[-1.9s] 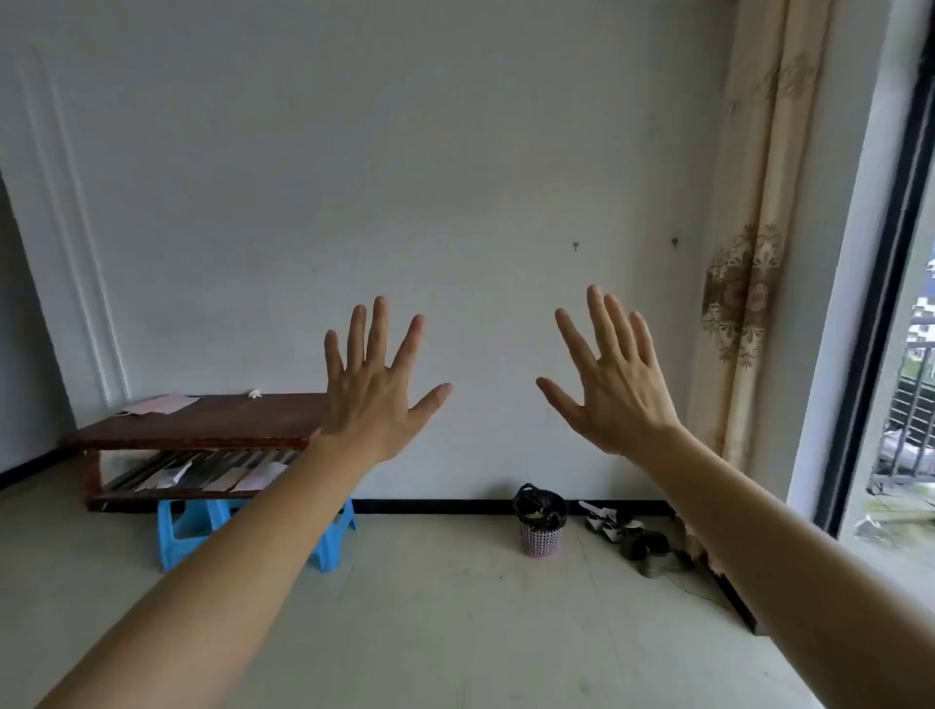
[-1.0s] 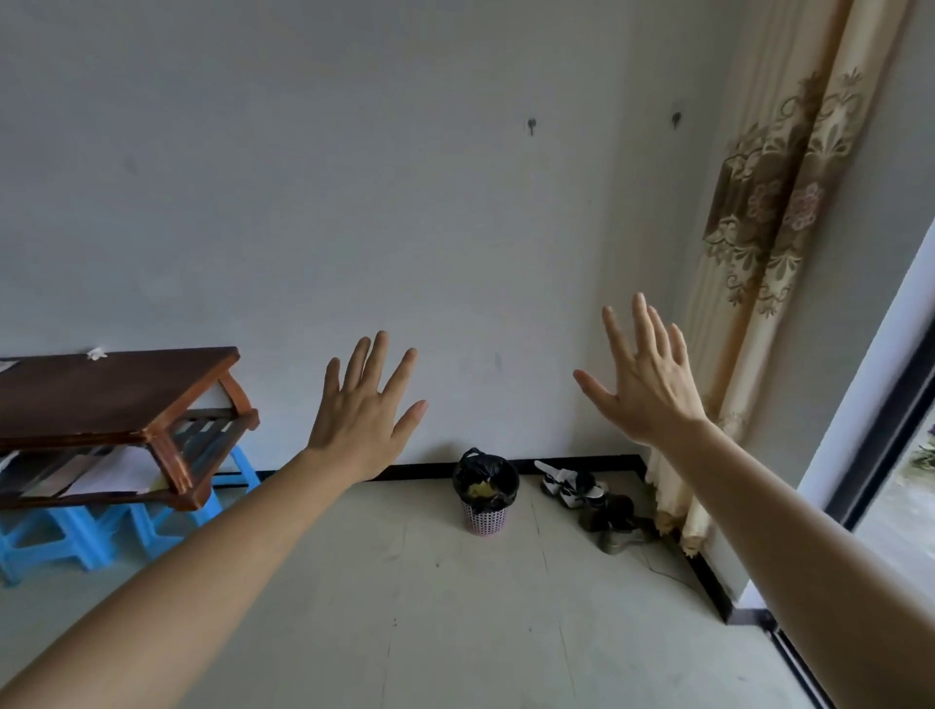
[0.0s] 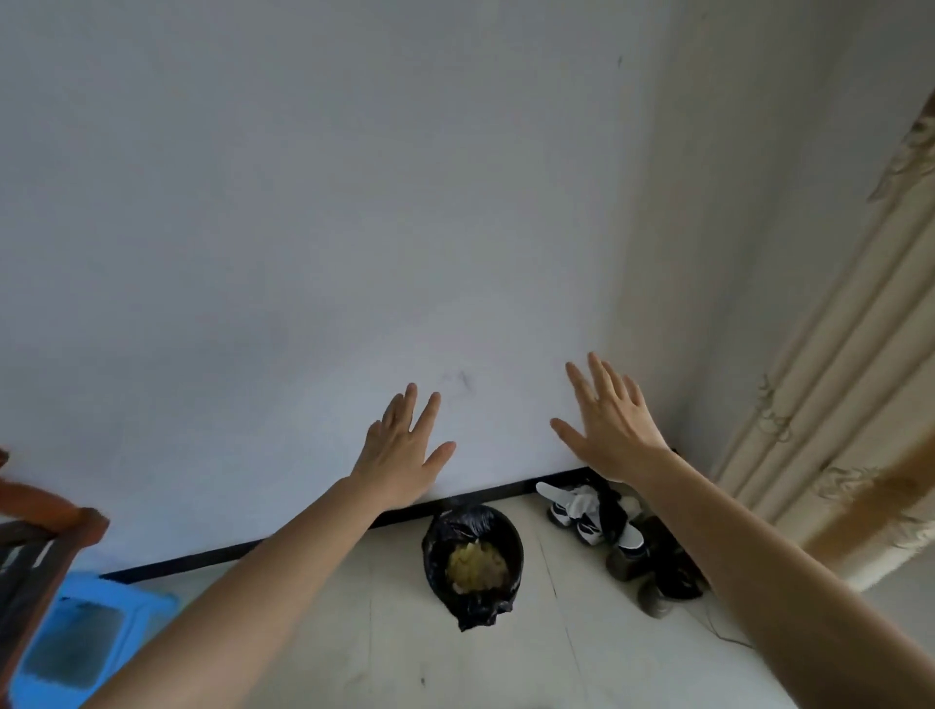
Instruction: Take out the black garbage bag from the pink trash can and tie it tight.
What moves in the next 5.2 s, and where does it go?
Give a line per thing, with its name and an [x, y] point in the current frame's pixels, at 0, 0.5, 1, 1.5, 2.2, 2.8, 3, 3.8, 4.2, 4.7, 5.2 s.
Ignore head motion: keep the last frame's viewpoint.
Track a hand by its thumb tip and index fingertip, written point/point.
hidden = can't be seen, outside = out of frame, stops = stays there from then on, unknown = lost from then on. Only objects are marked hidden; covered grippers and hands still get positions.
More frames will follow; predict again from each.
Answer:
black garbage bag: [473, 564] [473, 564] [473, 564] [457, 550] [452, 544] [444, 534] [456, 538] [454, 546] [454, 544] [434, 535] [362, 573]
left hand: [449, 435]/[430, 386] [452, 489]/[437, 468] [440, 552]/[423, 539] [414, 539]/[400, 541] [412, 532]/[412, 534] [383, 511]/[380, 514] [414, 525]/[393, 524] [429, 509]/[419, 506] [412, 512]/[424, 516] [387, 507]/[394, 506] [308, 546]/[309, 544]
right hand: [556, 413]/[576, 357] [506, 482]/[524, 460] [485, 585]/[516, 600] [492, 556]/[511, 539] [478, 516]/[483, 513] [498, 501]/[503, 506] [489, 522]/[515, 516] [466, 522]/[491, 508] [487, 507]/[487, 507] [453, 512]/[454, 517] [390, 539]/[390, 541]

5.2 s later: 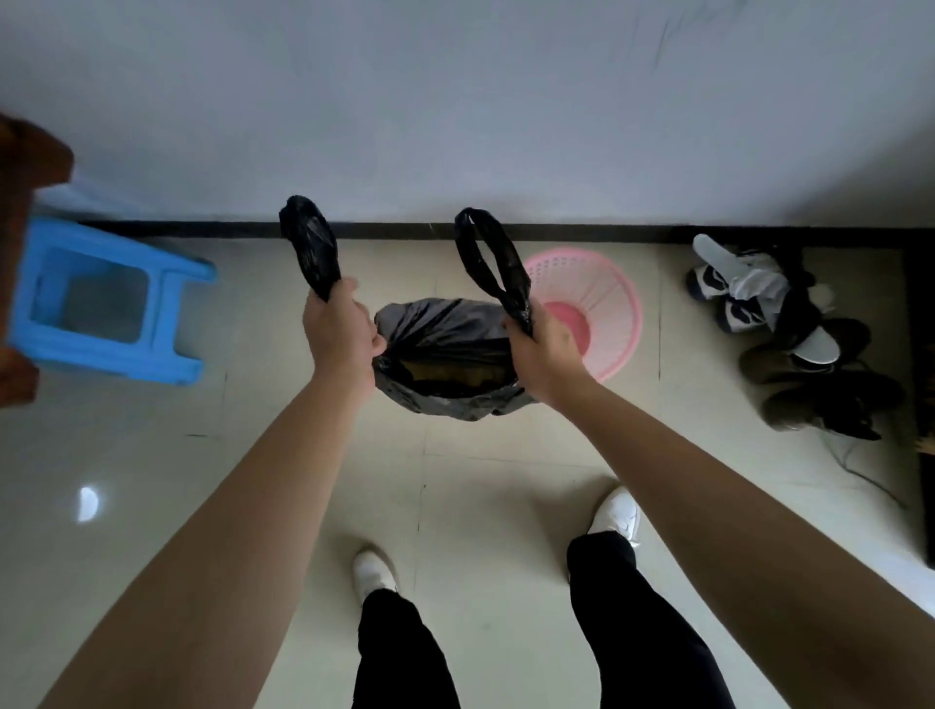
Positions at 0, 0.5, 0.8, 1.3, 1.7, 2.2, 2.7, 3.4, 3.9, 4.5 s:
black garbage bag: [450, 358] [365, 446] [395, 413] [420, 409] [418, 413] [416, 421] [416, 425] [412, 418] stops
left hand: [355, 294]/[357, 294] [304, 370]/[311, 378] [345, 373]/[347, 382] [390, 376]/[391, 362] [376, 354]/[387, 366] [406, 390]/[402, 394] [395, 380]/[392, 397] [381, 378]/[386, 373] [383, 392]/[388, 390] [370, 371]/[371, 366]
right hand: [508, 315]/[503, 313] [418, 373]/[416, 389] [418, 367]/[423, 384] [424, 367]/[434, 379] [410, 380]/[419, 379] [420, 387]/[432, 389] [415, 373]/[419, 352] [422, 391]/[421, 394] [409, 392]/[403, 373] [417, 388]/[416, 388]

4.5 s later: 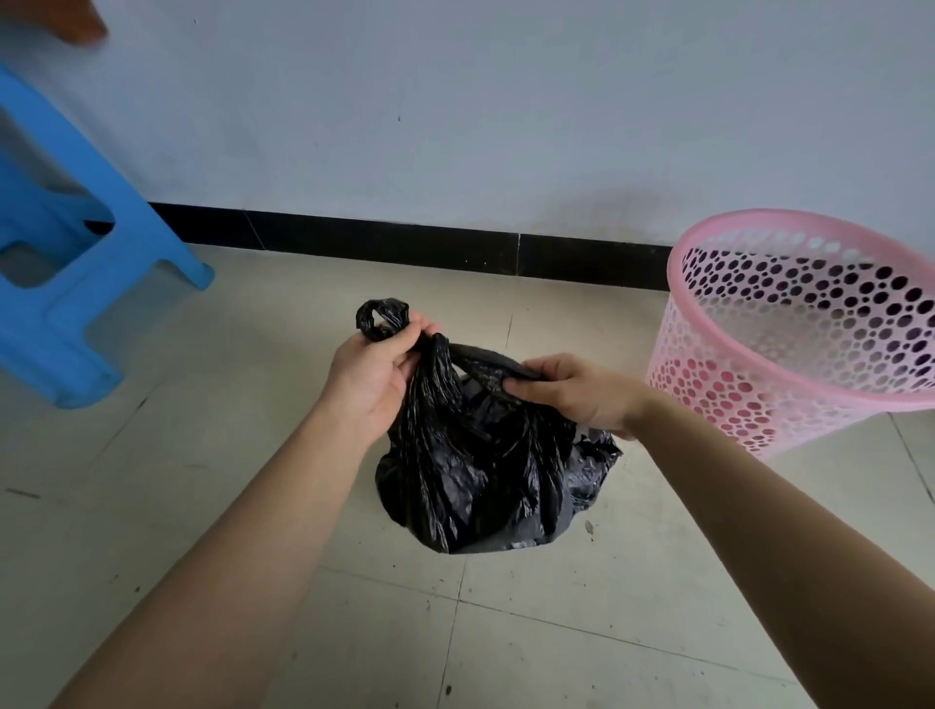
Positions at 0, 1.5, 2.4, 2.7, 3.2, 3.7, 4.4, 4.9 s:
black garbage bag: [489, 453] [495, 460] [514, 469] [519, 459] [514, 456] [498, 456] [499, 464] [500, 470]
left hand: [422, 326]/[425, 319] [462, 359]/[469, 353] [386, 368]/[395, 414] [408, 330]/[457, 364] [465, 400]/[463, 412] [459, 374]/[479, 374] [441, 368]/[421, 388] [461, 385]/[482, 392]
right hand: [508, 386]/[500, 398] [512, 308]/[493, 340] [625, 353]/[617, 368] [586, 284]/[575, 297] [552, 373]/[547, 385] [514, 386]/[530, 407] [495, 411]/[497, 407] [501, 392]/[491, 386]

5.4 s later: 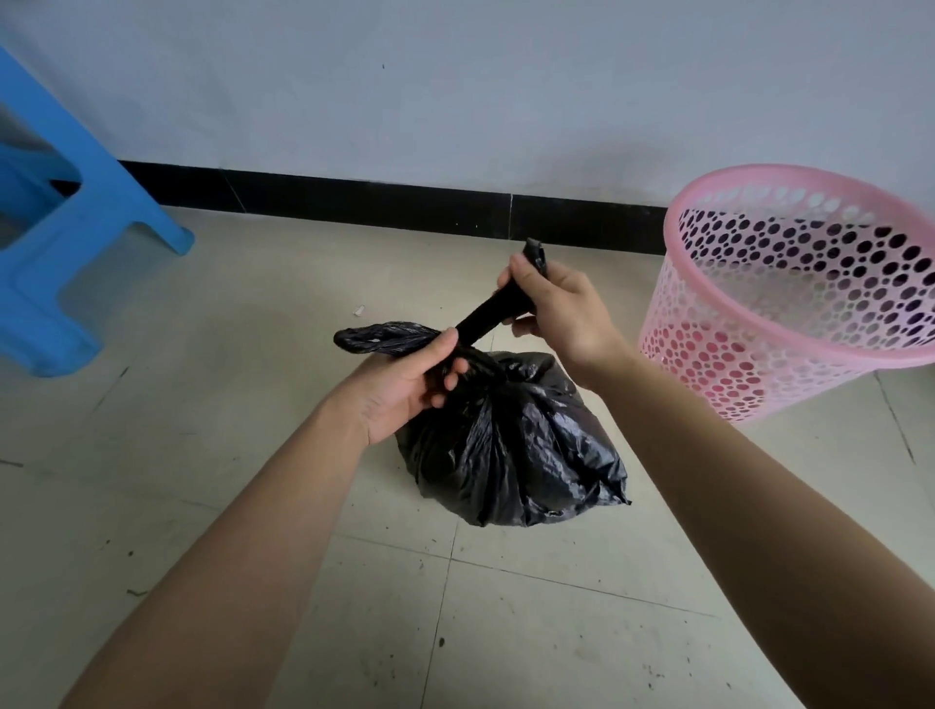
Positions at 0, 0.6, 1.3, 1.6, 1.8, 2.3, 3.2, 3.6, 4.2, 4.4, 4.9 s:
black garbage bag: [507, 437] [472, 414] [488, 436] [495, 454] [497, 448] [499, 437] [479, 470] [482, 430] [489, 436] [479, 435] [468, 391]
left hand: [456, 335]/[473, 343] [446, 353]/[440, 339] [456, 386]/[443, 363] [451, 370]/[431, 352] [456, 364]/[442, 347] [454, 354]/[449, 334] [459, 369]/[438, 359] [450, 344]/[437, 332] [431, 392]/[421, 400] [421, 397]/[393, 375] [409, 378]/[405, 360]
right hand: [518, 257]/[503, 288] [510, 369]/[527, 372] [487, 381]/[467, 366] [479, 384]/[470, 381] [477, 378]/[470, 375] [477, 369]/[471, 359] [475, 365]/[469, 364] [505, 322]/[508, 319] [537, 374]/[543, 372] [519, 408]/[523, 401] [523, 363]/[555, 328]

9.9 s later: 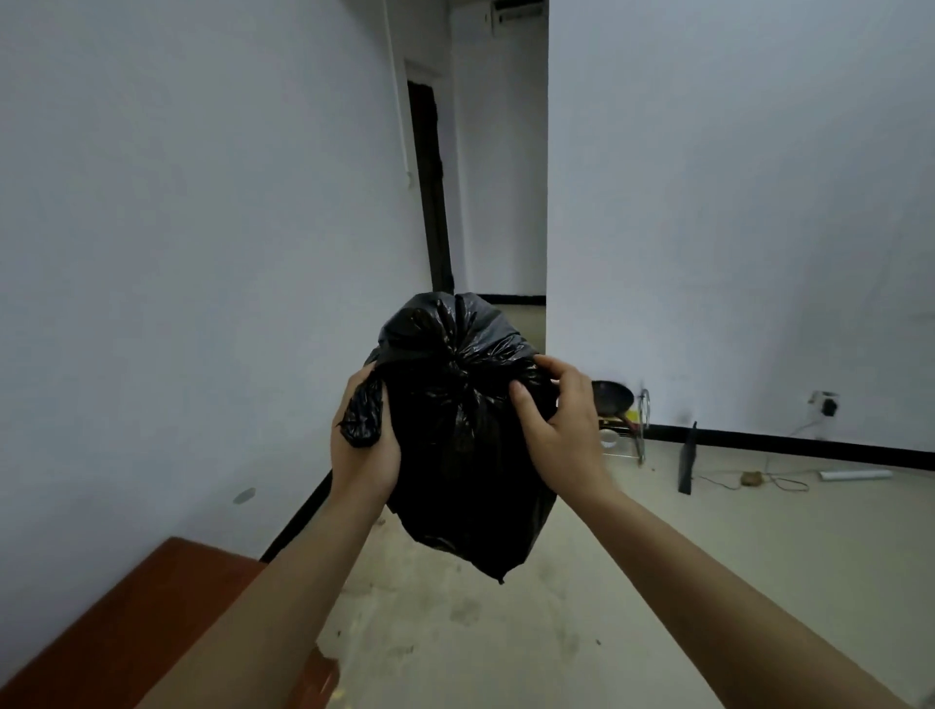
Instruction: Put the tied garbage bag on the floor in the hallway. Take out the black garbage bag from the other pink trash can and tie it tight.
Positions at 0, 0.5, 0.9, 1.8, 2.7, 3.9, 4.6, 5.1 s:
black garbage bag: [460, 428] [419, 288] [445, 256] [430, 210] [444, 231] [446, 321] [446, 321] hidden
left hand: [394, 378]/[396, 361] [385, 267]/[387, 265] [421, 242]/[423, 241] [416, 207]/[417, 207] [434, 229]/[435, 231] [436, 312]/[435, 313] [452, 187]/[450, 181] [486, 172]/[488, 162]
right hand: [514, 384]/[530, 358] [444, 276]/[466, 259] [464, 249]/[467, 250] [442, 209]/[442, 204] [453, 232]/[456, 233] [455, 314]/[457, 317] [472, 188]/[476, 182] [494, 180]/[500, 169]

